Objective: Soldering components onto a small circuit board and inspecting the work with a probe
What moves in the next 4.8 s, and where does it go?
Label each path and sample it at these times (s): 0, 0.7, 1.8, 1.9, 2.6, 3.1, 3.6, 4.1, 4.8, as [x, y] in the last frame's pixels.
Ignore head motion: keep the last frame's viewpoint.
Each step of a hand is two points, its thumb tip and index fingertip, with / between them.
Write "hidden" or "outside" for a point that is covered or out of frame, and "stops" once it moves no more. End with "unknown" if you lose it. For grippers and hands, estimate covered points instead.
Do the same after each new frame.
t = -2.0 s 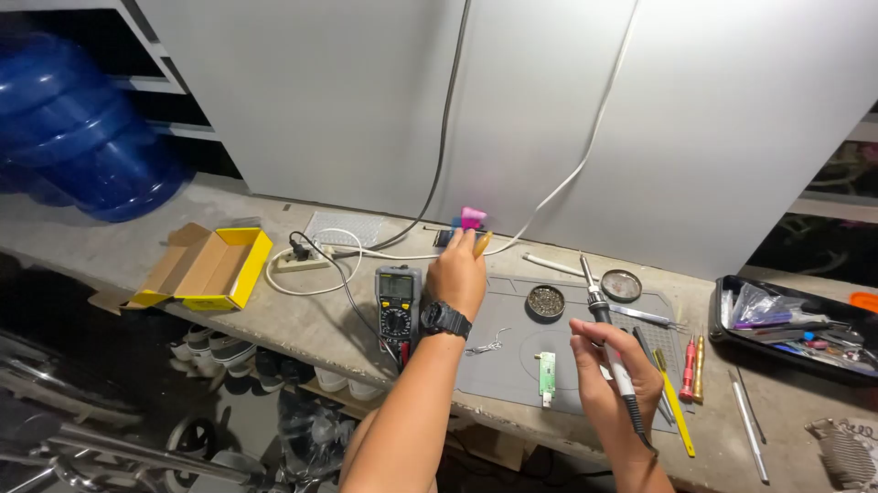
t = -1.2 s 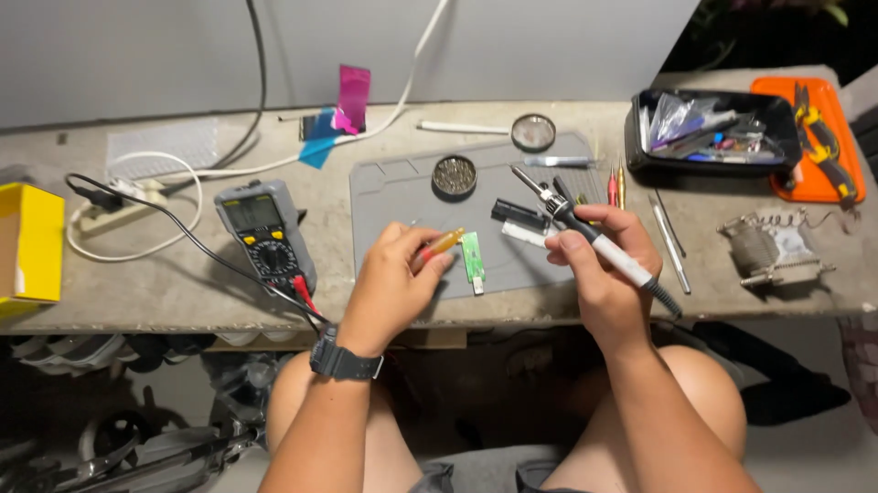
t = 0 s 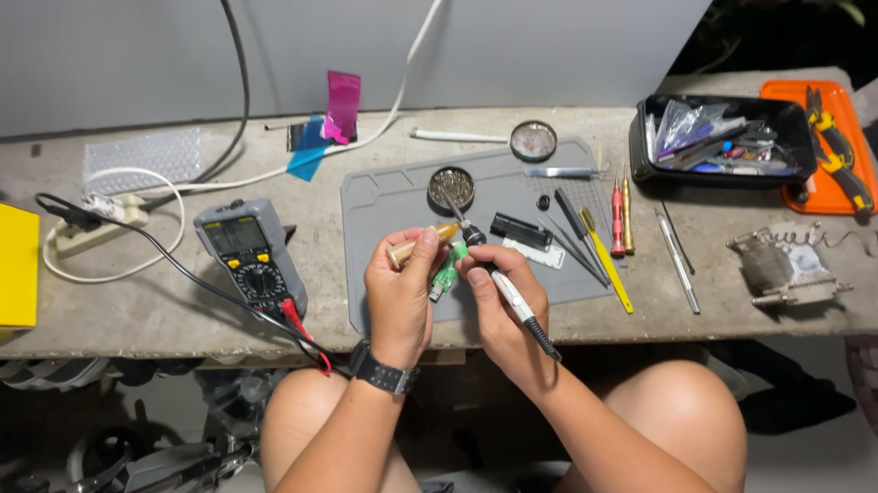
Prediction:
white and black soldering iron: [499, 278] [555, 280] [548, 280] [549, 278] [559, 278] stops
amber flux syringe: [420, 244] [419, 240] [406, 235] [406, 233] [427, 231] [433, 235] [421, 239] [433, 237] [451, 238]
left hand: [432, 230]/[425, 232] [429, 238]/[419, 227] [411, 226]/[388, 208] [413, 228]/[386, 202] [449, 238]/[437, 223] [452, 239]/[443, 223] [434, 247]/[430, 219] [447, 244]/[444, 222] [463, 242]/[453, 234]
right hand: [478, 266]/[470, 248] [533, 269]/[531, 250] [523, 267]/[519, 257] [525, 266]/[521, 256] [536, 264]/[536, 248] stops

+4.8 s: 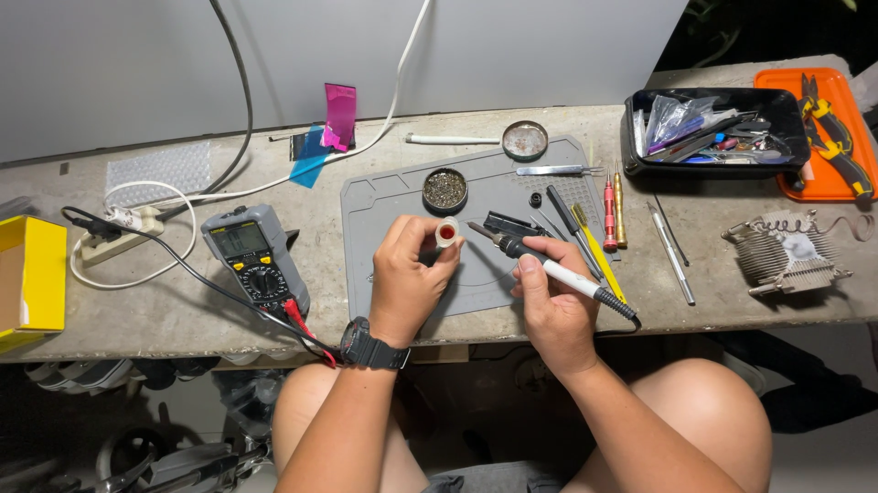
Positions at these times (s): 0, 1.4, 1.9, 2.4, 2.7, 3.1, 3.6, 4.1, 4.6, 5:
amber flux syringe: [446, 234] [422, 225] [421, 223] [429, 219] [435, 221] [438, 221] [361, 217] [360, 201] [347, 204] [334, 204]
left hand: [458, 238]/[447, 230] [442, 231]/[432, 228] [439, 231]/[431, 225] [450, 226]/[441, 219] [455, 228]/[445, 216] [453, 232]/[449, 219] [370, 212]/[340, 204] [376, 205]/[356, 222] [388, 221]/[380, 217] [448, 284]/[433, 268]

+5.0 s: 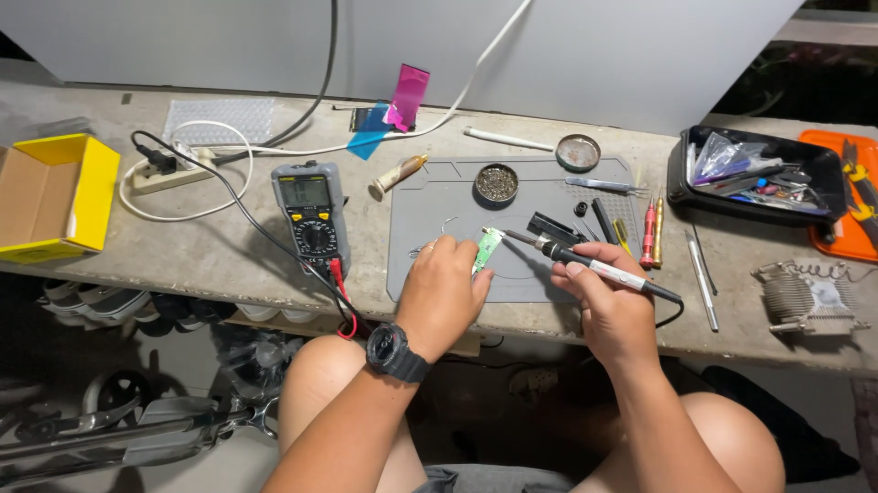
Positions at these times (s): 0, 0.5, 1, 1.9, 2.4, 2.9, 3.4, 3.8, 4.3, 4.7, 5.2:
right hand: [570, 264]/[578, 249] [563, 251]/[570, 245] [558, 250]/[567, 245] [553, 250]/[562, 246] [552, 251]/[561, 246] [562, 244]/[569, 242] [556, 244]/[564, 241] [558, 244]/[563, 240] [556, 248]/[563, 242] [561, 249]/[567, 245] [563, 250]/[570, 247]

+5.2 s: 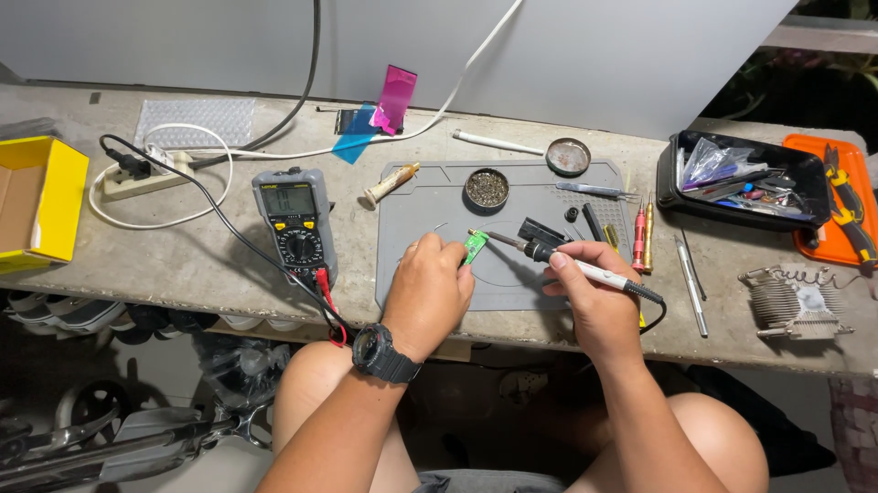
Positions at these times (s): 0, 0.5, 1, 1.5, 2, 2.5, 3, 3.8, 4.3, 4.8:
white and black soldering iron: [575, 266] [563, 268] [558, 271] [557, 271] [572, 266] [560, 270] [556, 270] stops
right hand: [555, 255]/[561, 251] [542, 260]/[552, 253] [537, 266]/[547, 255] [537, 265]/[547, 257] [552, 256]/[560, 250] [539, 263]/[548, 255] [535, 265]/[544, 252] [526, 274]/[536, 258] [537, 264]/[548, 255] [532, 268]/[543, 257]

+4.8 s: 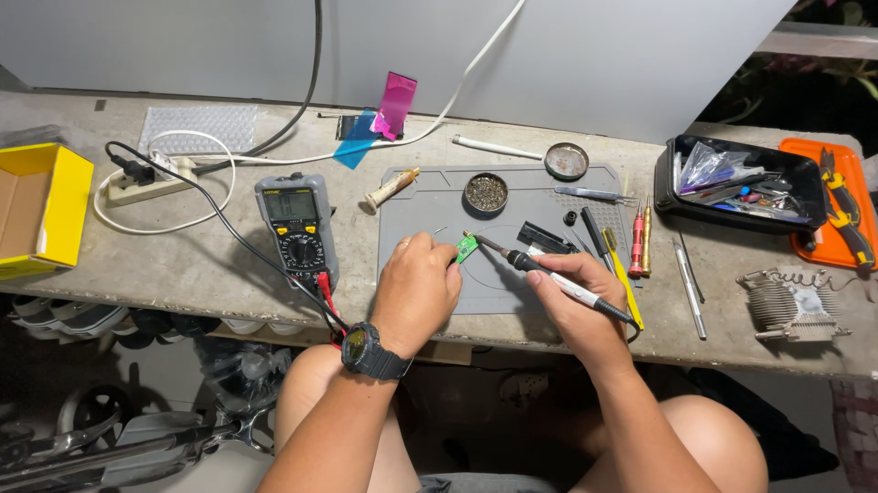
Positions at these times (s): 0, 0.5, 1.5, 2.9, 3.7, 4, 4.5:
white and black soldering iron: [551, 277] [582, 270] [596, 265] [568, 273] [565, 274] [584, 277] [558, 274]
thin silver solder wire: hidden hidden hidden [423, 233] [434, 238] [451, 242] [488, 280]
left hand: [452, 268]/[454, 257] [452, 269]/[453, 258] [456, 272]/[454, 259] [421, 236]/[412, 245] [446, 236]/[441, 247] [466, 248]/[464, 255] [505, 277]/[503, 282]
right hand: [531, 272]/[543, 261] [577, 250]/[577, 255] [611, 248]/[598, 257] [559, 255]/[557, 257] [555, 258]/[553, 258] [585, 261]/[571, 245] [529, 269]/[539, 258]

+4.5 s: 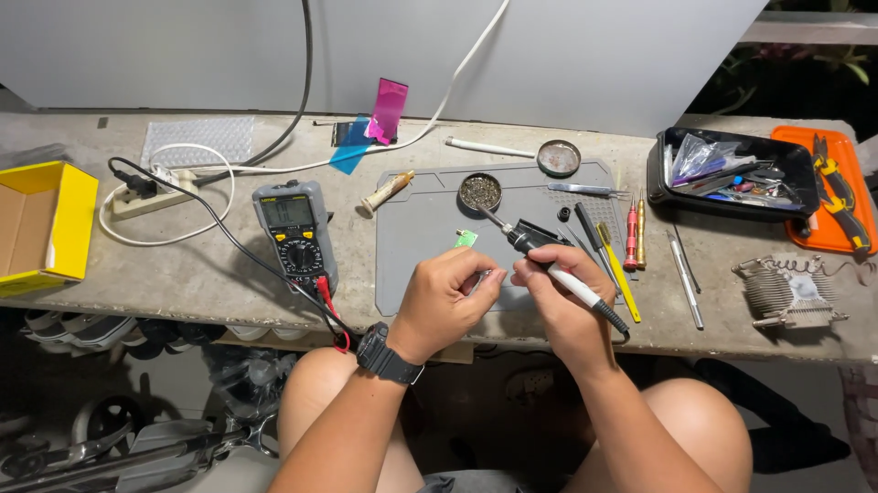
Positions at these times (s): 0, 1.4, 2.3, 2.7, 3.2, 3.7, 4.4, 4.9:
thin silver solder wire: [483, 277] [440, 240] [441, 239] [441, 239] [440, 240] [440, 239] [438, 237] [442, 244]
left hand: [500, 272]/[498, 278] [449, 238]/[441, 250] [450, 237]/[442, 249] [450, 238]/[443, 249] [450, 238]/[442, 249] [450, 237]/[443, 248] [447, 234]/[439, 247] [449, 245]/[441, 256]
right hand: [524, 265]/[533, 253] [544, 250]/[542, 245] [530, 253]/[531, 249] [529, 253]/[530, 248] [528, 253]/[529, 248] [527, 254]/[528, 248] stops

